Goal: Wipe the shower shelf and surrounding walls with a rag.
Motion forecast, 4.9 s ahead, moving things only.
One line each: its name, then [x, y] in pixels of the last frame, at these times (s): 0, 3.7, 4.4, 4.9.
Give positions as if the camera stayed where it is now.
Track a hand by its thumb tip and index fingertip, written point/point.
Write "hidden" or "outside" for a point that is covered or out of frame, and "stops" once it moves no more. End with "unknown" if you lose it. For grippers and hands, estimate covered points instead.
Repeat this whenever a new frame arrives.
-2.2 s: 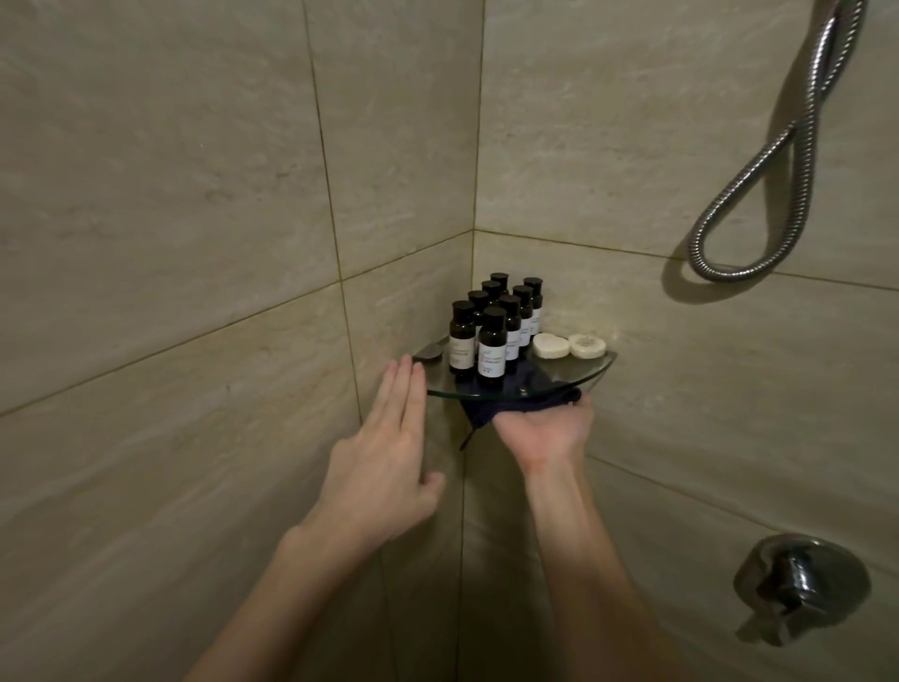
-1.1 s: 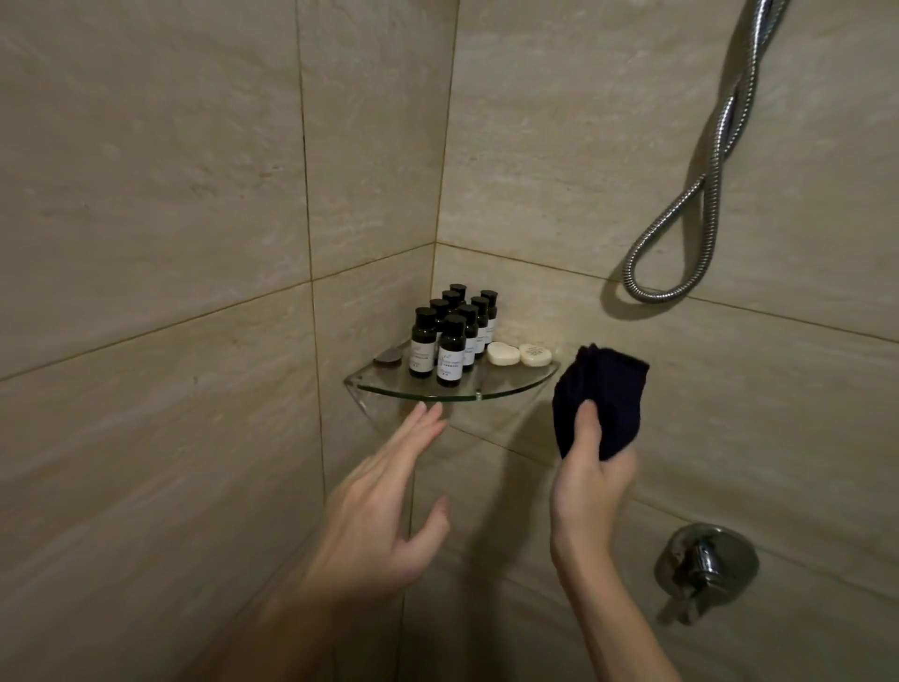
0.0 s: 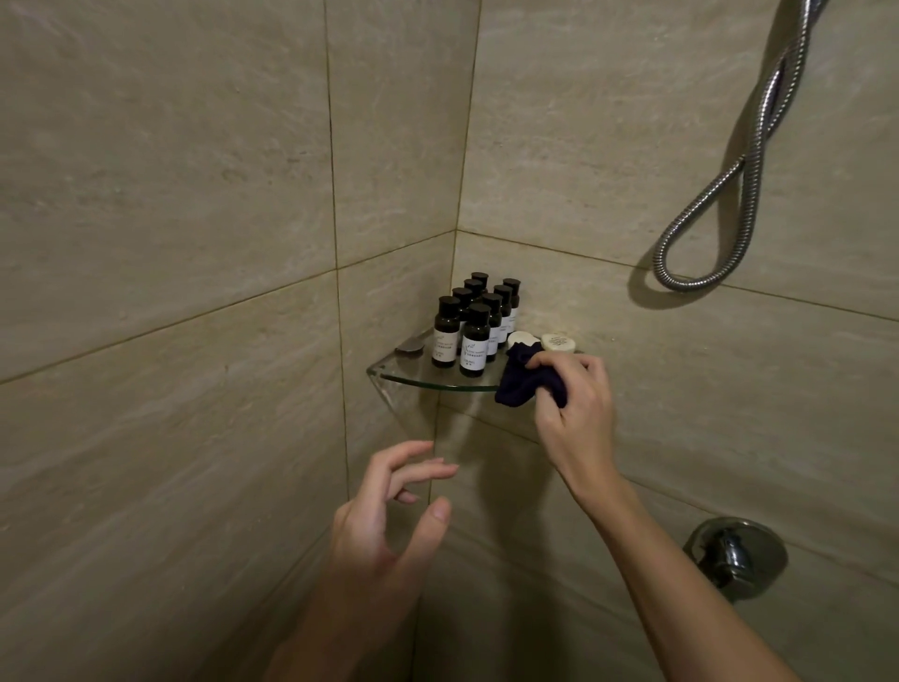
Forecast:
dark navy rag: [528, 377] hidden hidden [371, 326]

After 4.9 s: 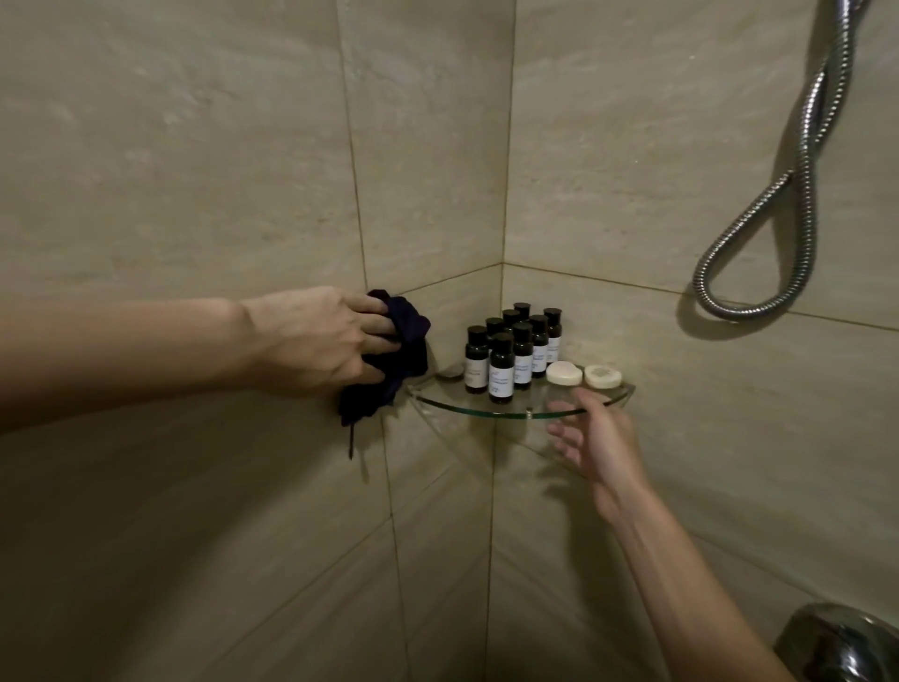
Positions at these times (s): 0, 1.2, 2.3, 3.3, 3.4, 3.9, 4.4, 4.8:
dark navy rag: [391, 352] [427, 270] [454, 343] [437, 368] [434, 369] [393, 412] [354, 517] [299, 443]
left hand: [361, 368]/[364, 369] [400, 229]/[412, 226] [488, 297]/[482, 293] [445, 353]/[456, 322] [433, 355]/[450, 328] [379, 387]/[371, 387] [365, 465]/[351, 464] [262, 392]/[242, 389]
right hand: [575, 389]/[564, 391] [572, 388]/[561, 392] [573, 390]/[563, 395] [625, 413]/[665, 397] [614, 381]/[639, 354] [451, 352]/[445, 338] [442, 344]/[457, 333] [330, 434]/[326, 427]

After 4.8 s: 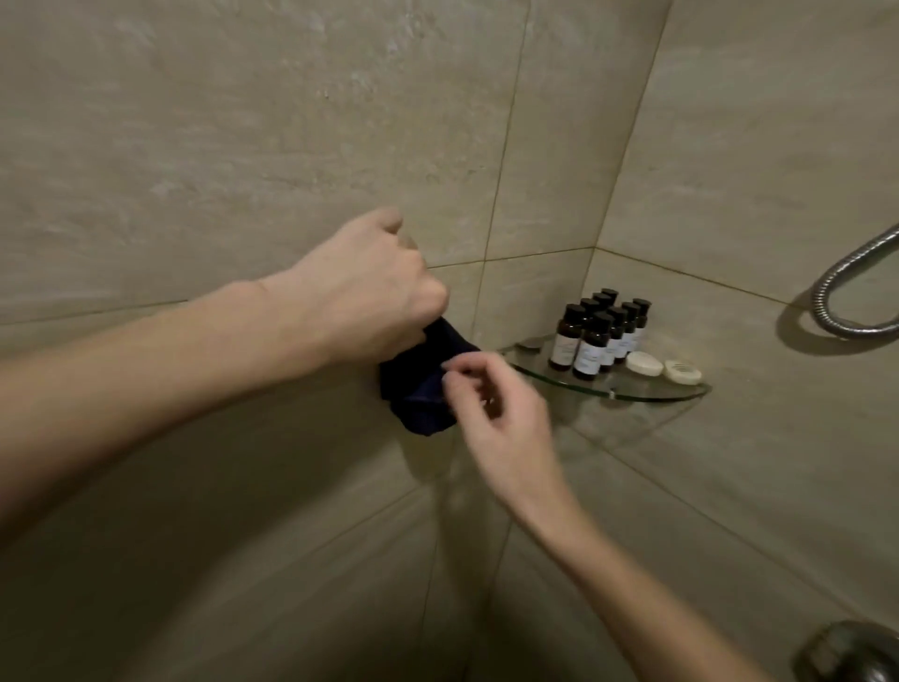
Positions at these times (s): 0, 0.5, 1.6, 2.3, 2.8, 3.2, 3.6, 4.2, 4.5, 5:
dark navy rag: [426, 377] [408, 333] [192, 514] [452, 491] [375, 594] [467, 528] [482, 444] [521, 419] [542, 449] [641, 542]
left hand: [397, 325]/[389, 317] [177, 265]/[133, 267] outside [289, 548]/[276, 526] [391, 529]/[379, 519] [423, 563]/[403, 566] [502, 471]/[494, 474] [475, 429]/[464, 424] [518, 434]/[507, 414] [627, 516]/[629, 505]
right hand: [453, 374]/[448, 367] [338, 330]/[394, 300] [96, 601]/[168, 526] [450, 486]/[466, 489] [411, 547]/[376, 564] [490, 503]/[474, 516] [489, 433]/[482, 430] [534, 390]/[531, 390] [571, 439]/[550, 428] [707, 489]/[702, 480]

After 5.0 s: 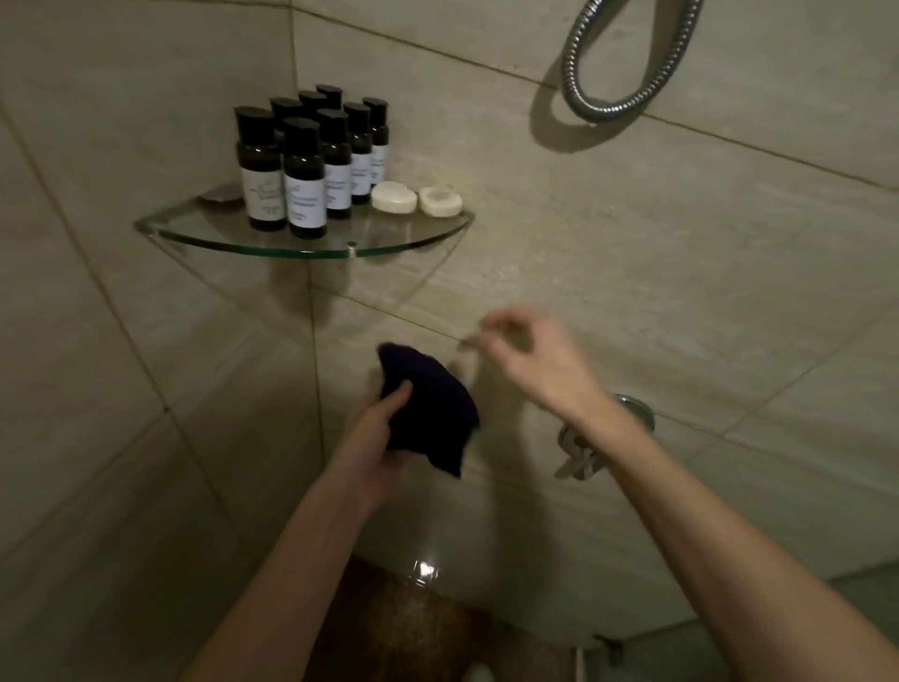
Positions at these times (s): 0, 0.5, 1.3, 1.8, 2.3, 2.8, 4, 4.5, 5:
dark navy rag: [430, 405] [380, 328] [599, 357] [360, 261] [548, 439] [493, 364] [641, 475] [657, 436] [590, 460]
left hand: [411, 386]/[415, 369] [407, 333]/[379, 323] [607, 391]/[612, 330] [392, 281]/[354, 268] [557, 434]/[545, 444] [522, 362]/[507, 347] [616, 358]/[626, 347] [587, 291]/[590, 285] [559, 296]/[561, 297]
right hand: [481, 334]/[477, 323] [624, 208]/[607, 151] [614, 207]/[623, 161] [613, 208]/[621, 158] [614, 204]/[619, 163] [611, 206]/[621, 162] [634, 486]/[643, 482] [637, 431]/[659, 437] [566, 445]/[565, 432]

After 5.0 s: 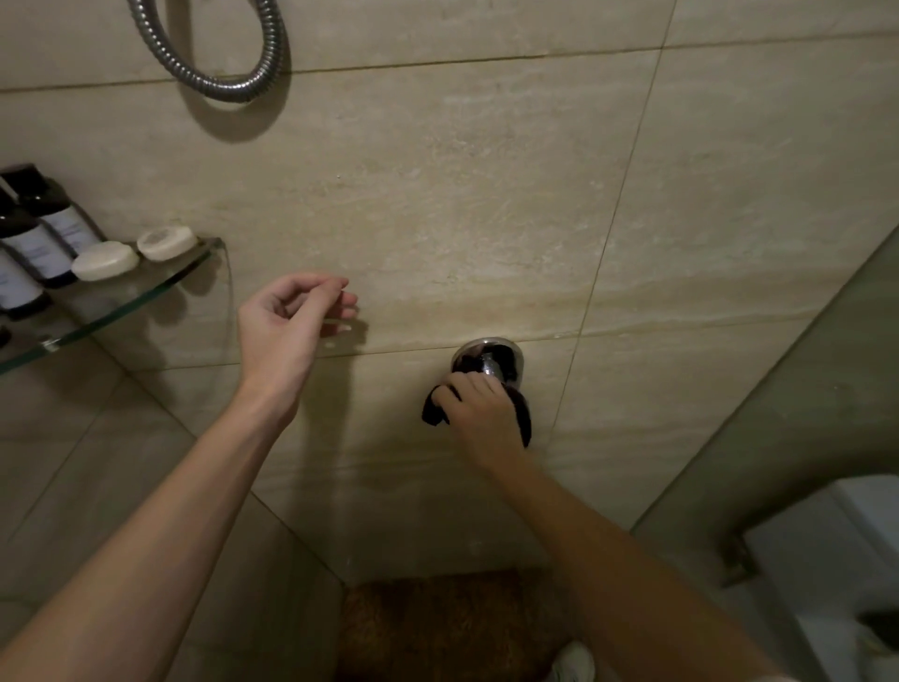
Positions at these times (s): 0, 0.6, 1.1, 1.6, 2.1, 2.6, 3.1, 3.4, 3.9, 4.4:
dark navy rag: [478, 411] [475, 406] [489, 449] [344, 447] outside hidden outside outside hidden hidden
left hand: [335, 283]/[340, 283] [304, 322]/[319, 321] [348, 335]/[360, 333] [373, 381]/[339, 335] outside unknown
right hand: [452, 407]/[444, 396] [486, 425]/[482, 406] [511, 458]/[505, 448] [383, 414]/[366, 397] outside unknown

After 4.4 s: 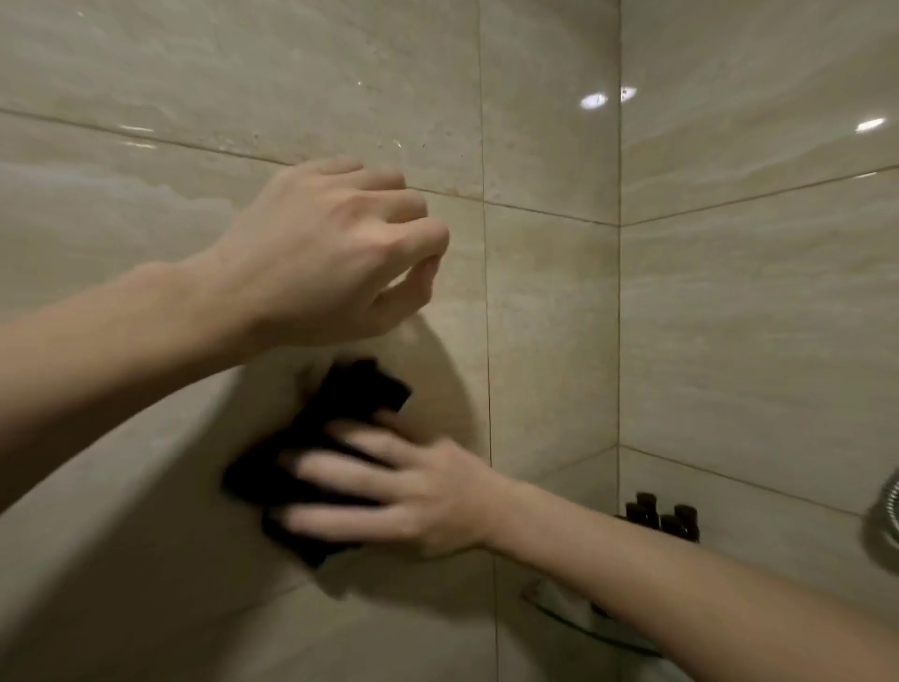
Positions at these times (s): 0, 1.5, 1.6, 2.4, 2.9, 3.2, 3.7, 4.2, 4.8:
dark navy rag: [320, 457] [609, 677] [607, 667] outside outside outside outside hidden hidden
left hand: [429, 245]/[406, 257] [625, 439]/[595, 441] [629, 426]/[603, 430] outside outside outside outside unknown
right hand: [359, 498]/[294, 484] [657, 660]/[600, 639] [667, 649]/[608, 621] outside outside outside outside unknown

